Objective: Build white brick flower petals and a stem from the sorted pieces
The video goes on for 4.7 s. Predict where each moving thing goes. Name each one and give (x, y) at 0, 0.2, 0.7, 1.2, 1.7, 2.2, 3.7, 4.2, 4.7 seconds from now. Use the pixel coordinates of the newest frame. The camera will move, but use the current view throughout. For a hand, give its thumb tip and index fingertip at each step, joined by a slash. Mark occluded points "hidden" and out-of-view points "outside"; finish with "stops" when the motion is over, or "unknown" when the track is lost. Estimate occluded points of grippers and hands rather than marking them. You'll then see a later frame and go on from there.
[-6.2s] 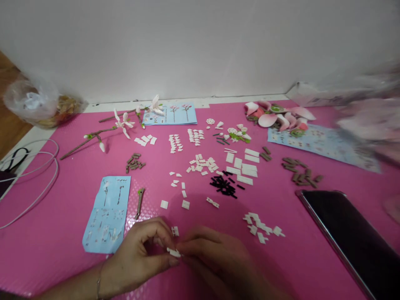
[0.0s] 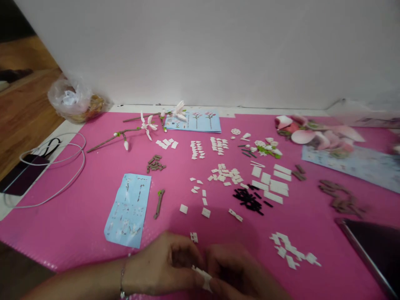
white brick petal assembly: (202, 277) (203, 278) outside (203, 288) (198, 269) (196, 261) (194, 252) (192, 255) (192, 258)
tiny white wedge piece: (194, 191) (194, 191) (194, 191) (194, 191) (193, 191) (196, 205) (203, 258) (202, 261) (201, 265)
left hand: (212, 285)/(203, 273) (217, 293)/(200, 276) outside (215, 297)/(197, 280) (207, 274)/(194, 263) (200, 264)/(191, 253) (206, 261)/(195, 252) (203, 265)/(193, 259) (208, 277)/(195, 263)
right hand: (193, 277)/(222, 289) (194, 269)/(224, 288) (214, 233)/(234, 253) (205, 230)/(205, 239) (195, 190)/(196, 195) (200, 205)/(200, 213) (202, 255)/(210, 265) (204, 258)/(206, 267) (199, 260)/(207, 278)

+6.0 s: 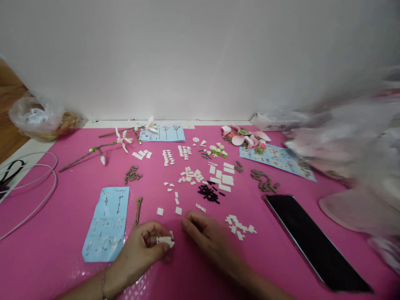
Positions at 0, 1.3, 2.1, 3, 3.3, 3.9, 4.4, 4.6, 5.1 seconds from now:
white brick petal assembly: (166, 242) (164, 238) (170, 252) (176, 253) (177, 255) (175, 261) (175, 263) (175, 251) (173, 237)
tiny white wedge piece: (171, 185) (172, 236) (176, 248) hidden hidden hidden hidden hidden hidden
left hand: (174, 244)/(169, 239) (167, 240)/(170, 241) (172, 253)/(176, 252) (178, 250)/(172, 258) (178, 252)/(172, 260) (180, 262)/(172, 270) (177, 262)/(176, 267) (178, 249)/(172, 264) (170, 225)/(170, 249)
right hand: (181, 217)/(193, 235) (170, 234)/(171, 239) (176, 246)/(175, 250) (184, 253)/(184, 256) (183, 254)/(184, 257) (176, 254)/(184, 268) unknown

